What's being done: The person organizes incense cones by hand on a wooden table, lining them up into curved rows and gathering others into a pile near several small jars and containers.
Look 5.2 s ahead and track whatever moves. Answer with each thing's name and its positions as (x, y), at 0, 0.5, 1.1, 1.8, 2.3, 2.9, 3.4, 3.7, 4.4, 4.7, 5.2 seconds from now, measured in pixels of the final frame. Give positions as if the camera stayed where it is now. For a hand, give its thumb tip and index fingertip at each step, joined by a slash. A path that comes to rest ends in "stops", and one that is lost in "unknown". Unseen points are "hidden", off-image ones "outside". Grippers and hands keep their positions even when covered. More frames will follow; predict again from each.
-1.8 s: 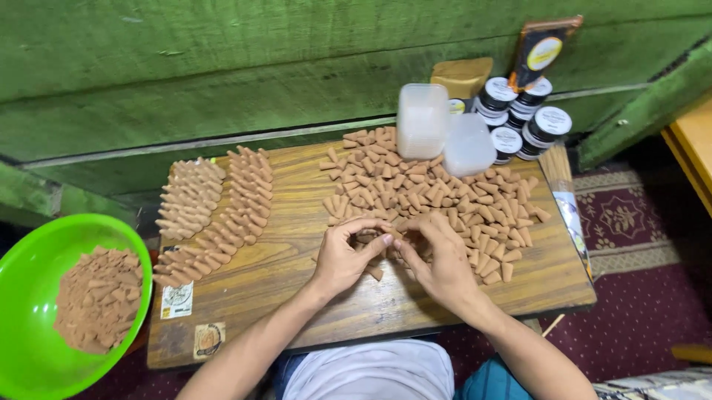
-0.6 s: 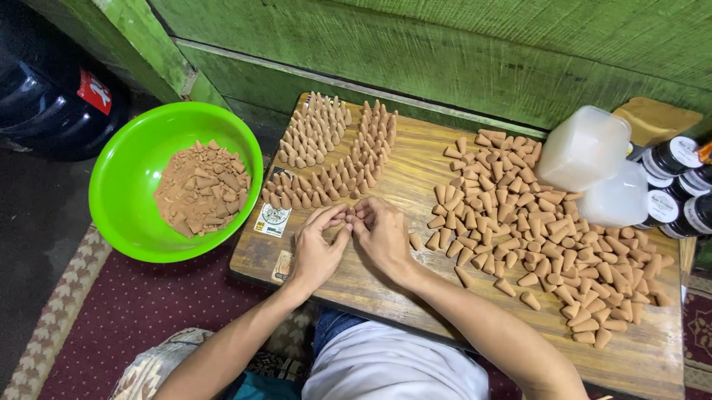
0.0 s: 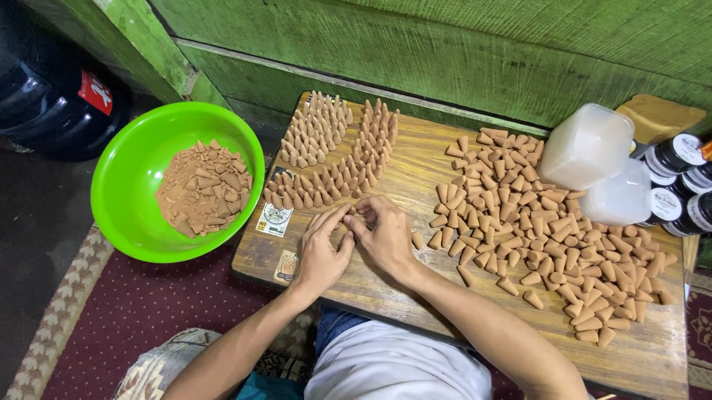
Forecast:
brown incense cone: (350, 211) (351, 210) (350, 207) (350, 202) (349, 195) stops
brown incense cone: hidden hidden hidden hidden hidden hidden hidden hidden (520, 264) (524, 265) (462, 245)
left hand: (349, 234)/(349, 207) (350, 234)/(343, 210) (352, 232)/(349, 217) (354, 233)/(351, 214) (354, 234)/(350, 214) (361, 233)/(359, 220) (457, 264)/(461, 251) (490, 275)/(496, 253) (515, 273)/(520, 246) (518, 269)/(527, 262) (457, 254)/(461, 245)
right hand: (349, 221)/(357, 213) (354, 220)/(355, 210) (363, 223)/(353, 216) (363, 227)/(353, 214) (364, 226)/(353, 213) (367, 226)/(357, 215) (495, 259)/(494, 249) (525, 267)/(526, 255) (529, 266)/(531, 259) (520, 275)/(523, 266) (461, 260)/(463, 248)

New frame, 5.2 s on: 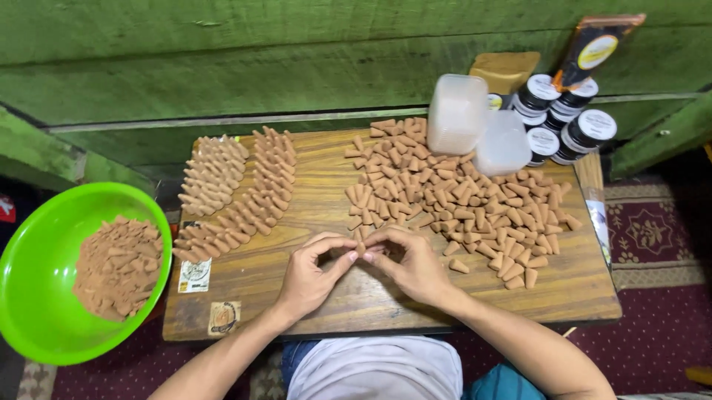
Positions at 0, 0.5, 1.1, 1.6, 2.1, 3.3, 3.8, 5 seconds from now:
brown incense cone: (359, 243) (276, 254) (245, 251) (244, 249) (243, 245) (242, 238) stops
left hand: (356, 253)/(358, 243) (275, 261)/(276, 251) (245, 260)/(245, 255) (246, 257)/(241, 251) (247, 259)/(246, 253) stops
right hand: (363, 257)/(361, 246) (287, 261)/(284, 251) (262, 257)/(258, 253) (263, 257)/(260, 254) (263, 256)/(254, 250) (266, 258)/(257, 244) stops

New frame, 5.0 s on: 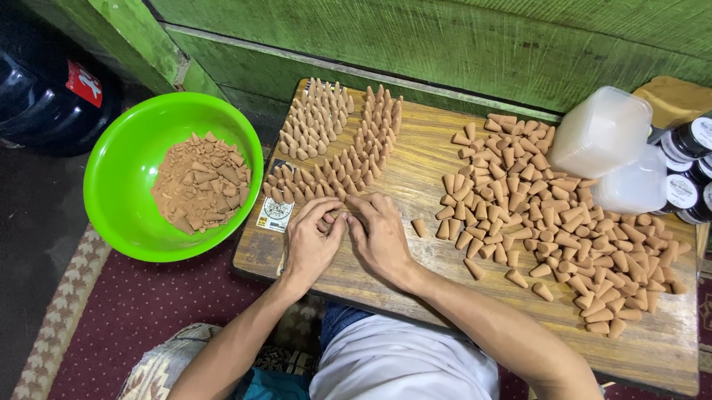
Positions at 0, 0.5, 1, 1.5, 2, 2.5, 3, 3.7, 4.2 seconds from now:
left hand: (341, 217)/(340, 207) (341, 216)/(340, 207) (342, 215)/(341, 204) (342, 215)/(341, 204) (394, 248)/(401, 235) (452, 254)/(457, 235) (551, 284)/(566, 253) (588, 277)/(599, 245) (590, 275)/(611, 236)
right hand: (353, 221)/(348, 203) (352, 222)/(347, 202) (352, 223)/(347, 203) (353, 224)/(348, 204) (422, 239)/(422, 234) (529, 262)/(540, 245) (591, 268)/(603, 251) (597, 266)/(605, 251) (596, 265)/(599, 249)

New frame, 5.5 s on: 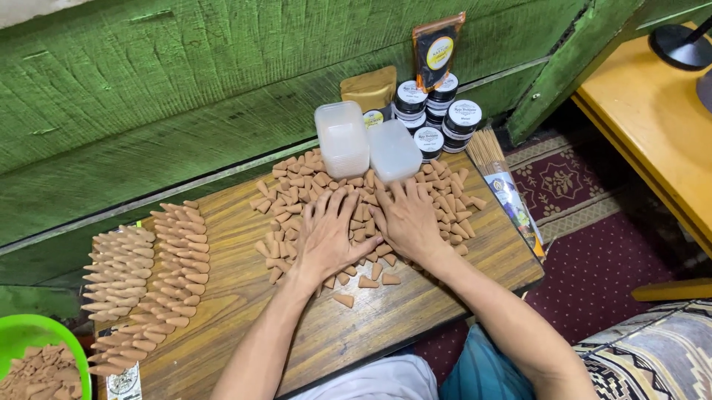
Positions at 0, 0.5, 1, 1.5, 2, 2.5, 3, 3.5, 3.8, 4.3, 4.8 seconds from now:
brown incense cone: hidden hidden hidden hidden hidden (379, 186) (349, 204) (258, 283) (209, 341) (161, 369) (162, 364)
left hand: (382, 243)/(357, 195) (378, 242)/(354, 199) (376, 244)/(358, 199) (373, 218)/(360, 190) (385, 189)/(380, 178) (380, 185)/(385, 182) (346, 202)/(351, 197) (262, 288)/(261, 276) (218, 346)/(210, 331) (180, 385)/(159, 372) (174, 373)/(166, 363)
right hand: (369, 209)/(379, 194) (366, 212)/(377, 196) (366, 211)/(376, 187) (373, 214)/(375, 193) (378, 219)/(382, 197) (375, 216)/(379, 198) (347, 219)/(350, 201) (267, 290)/(257, 279) (214, 345)/(204, 334) (181, 361)/(170, 362) (192, 368)/(183, 361)

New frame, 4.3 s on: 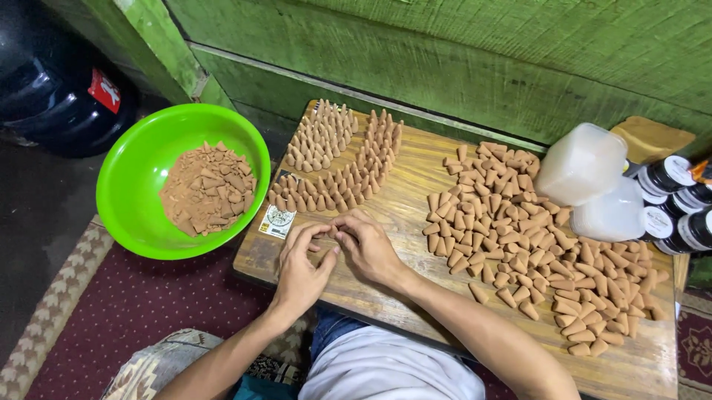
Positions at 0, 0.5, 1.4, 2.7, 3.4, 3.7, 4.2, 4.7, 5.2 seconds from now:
brown incense cone: (333, 231) (333, 229) (332, 211) stops
brown incense cone: hidden hidden hidden hidden hidden hidden hidden (456, 209) (432, 233)
left hand: (335, 253)/(327, 232) (332, 241)/(332, 230) (332, 226)/(327, 218) (360, 235)/(357, 232) (427, 215)/(440, 194) (430, 201)/(436, 190) (449, 212)/(451, 206) (455, 214)/(457, 209) (432, 236)/(432, 222)
right hand: (337, 236)/(330, 230) (342, 247)/(339, 237) (342, 246)/(336, 226) (379, 246)/(376, 235) (460, 258)/(459, 240) (458, 259)/(459, 240) (558, 242)/(572, 228) (557, 244)/(562, 237) (434, 244)/(434, 230)

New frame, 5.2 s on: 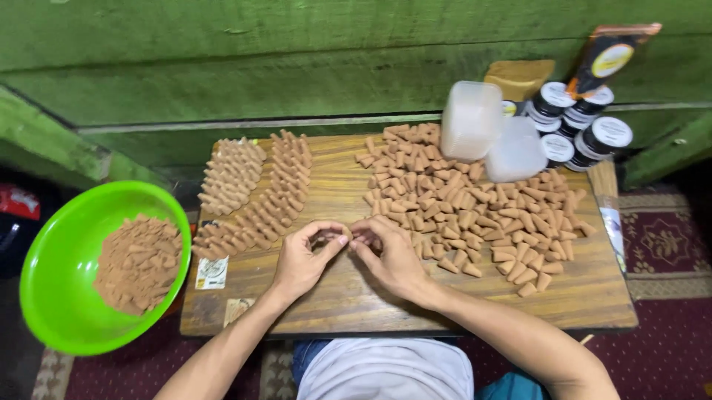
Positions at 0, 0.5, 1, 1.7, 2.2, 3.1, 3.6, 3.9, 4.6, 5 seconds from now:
brown incense cone: (348, 236) (264, 270) (246, 277) (252, 270) (254, 268) (246, 251) stops
left hand: (348, 239)/(346, 226) (264, 276)/(255, 273) (255, 286)/(241, 273) (256, 279)/(245, 275) (251, 281)/(246, 282) (248, 265)/(243, 264) (249, 263)/(242, 262) (250, 263)/(245, 262) (246, 262)/(241, 262) (349, 261)/(346, 248)
right hand: (354, 246)/(349, 233) (272, 271)/(261, 267) (275, 281)/(268, 277) (276, 283)/(264, 273) (277, 289)/(264, 279) (265, 283)/(253, 263) (266, 283)/(255, 262) (267, 284)/(255, 263) (270, 288)/(261, 270) (367, 264)/(362, 248)

